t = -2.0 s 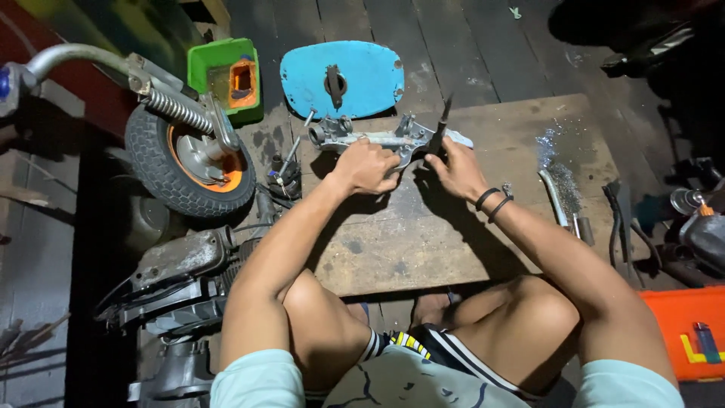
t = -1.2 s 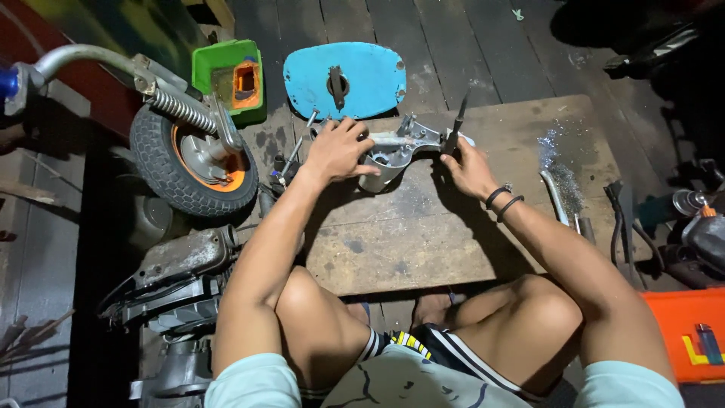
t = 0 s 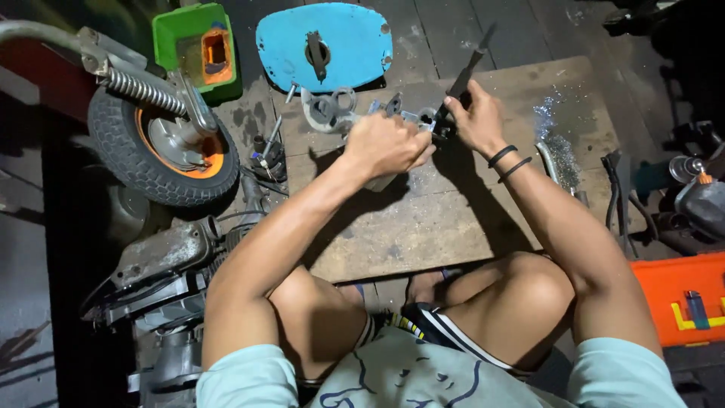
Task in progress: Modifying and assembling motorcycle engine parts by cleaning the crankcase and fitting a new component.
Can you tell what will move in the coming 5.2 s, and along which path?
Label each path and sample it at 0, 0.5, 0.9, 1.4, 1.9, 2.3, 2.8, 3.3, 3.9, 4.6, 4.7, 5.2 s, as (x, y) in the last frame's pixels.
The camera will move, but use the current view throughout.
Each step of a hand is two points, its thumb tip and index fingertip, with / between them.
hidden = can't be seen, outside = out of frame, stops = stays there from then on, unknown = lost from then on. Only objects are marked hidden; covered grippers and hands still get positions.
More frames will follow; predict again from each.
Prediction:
left hand: (426, 146)/(415, 139) (430, 158)/(422, 156) (433, 157)/(429, 155) stops
right hand: (448, 101)/(458, 95) (455, 104)/(462, 97) (446, 114)/(454, 112) (449, 112)/(457, 107) stops

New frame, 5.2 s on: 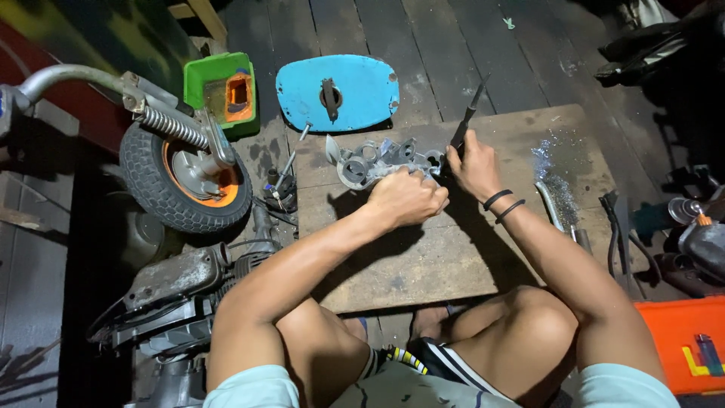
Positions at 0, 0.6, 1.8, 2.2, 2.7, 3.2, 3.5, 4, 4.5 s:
long dark metal file: (466, 121) (466, 123) (452, 132) stops

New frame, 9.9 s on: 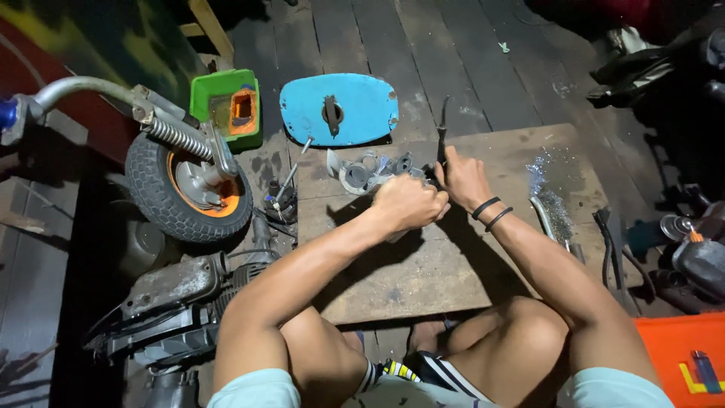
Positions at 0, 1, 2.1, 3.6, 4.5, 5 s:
gray cast-metal handlebar housing: (383, 175) (382, 174) (381, 174) (381, 174) (375, 178) (363, 204)
long dark metal file: (442, 139) (436, 141) (437, 141) (440, 142) (451, 142) (431, 151)
left hand: (436, 203)/(430, 200) (433, 201)/(430, 199) (435, 202)/(429, 201) (436, 202)/(426, 200) (426, 202)/(413, 199) (396, 228)/(379, 226)
right hand: (438, 164)/(447, 162) (436, 168)/(448, 164) (434, 167)/(449, 164) (437, 168)/(449, 166) (439, 169)/(448, 166) (427, 180)/(441, 178)

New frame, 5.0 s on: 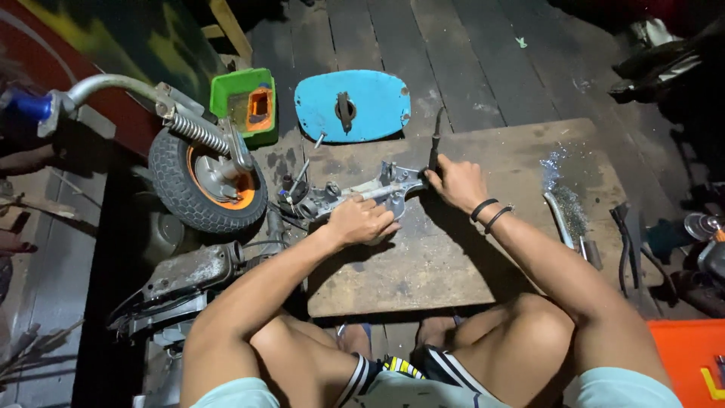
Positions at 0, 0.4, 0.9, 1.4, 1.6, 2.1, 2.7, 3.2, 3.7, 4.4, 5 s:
gray cast-metal handlebar housing: (365, 197) (376, 198) (372, 200) (383, 165) (384, 164) (380, 165) (378, 169) (382, 173) stops
long dark metal file: (435, 145) (442, 146) (449, 144) (461, 135) (456, 132) stops
left hand: (397, 221)/(381, 219) (357, 228)/(359, 202) (342, 222)/(319, 182) (373, 134)/(339, 111) (374, 121)/(340, 111) (360, 118)/(332, 112) (368, 126)/(337, 116) (376, 131)/(344, 118) (373, 130)/(342, 119) (370, 133)/(343, 120) (373, 134)/(341, 126)
right hand: (431, 174)/(444, 172) (432, 175)/(445, 173) (437, 172)/(444, 172) (444, 156)/(448, 150) (443, 153)/(446, 148) (441, 156)/(441, 150) (443, 154)/(443, 151) (443, 156)/(444, 156) (441, 159)/(440, 155) (443, 160)/(445, 162) (440, 161)/(447, 164)

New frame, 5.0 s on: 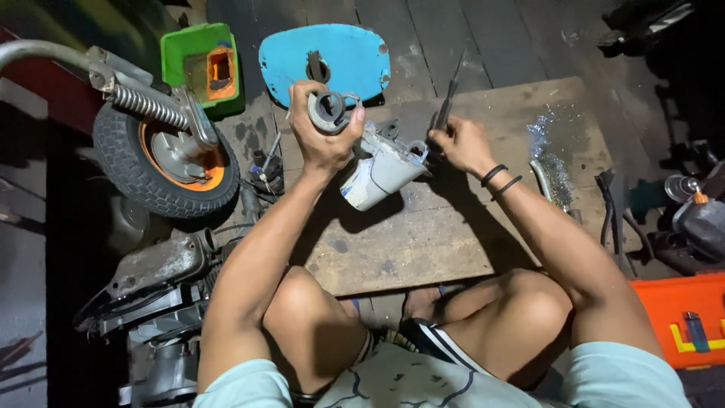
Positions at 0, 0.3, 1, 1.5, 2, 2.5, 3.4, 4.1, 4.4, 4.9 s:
long dark metal file: (447, 103) (447, 106) (445, 108) (436, 113) (446, 107) (443, 110) (449, 103) (448, 108) stops

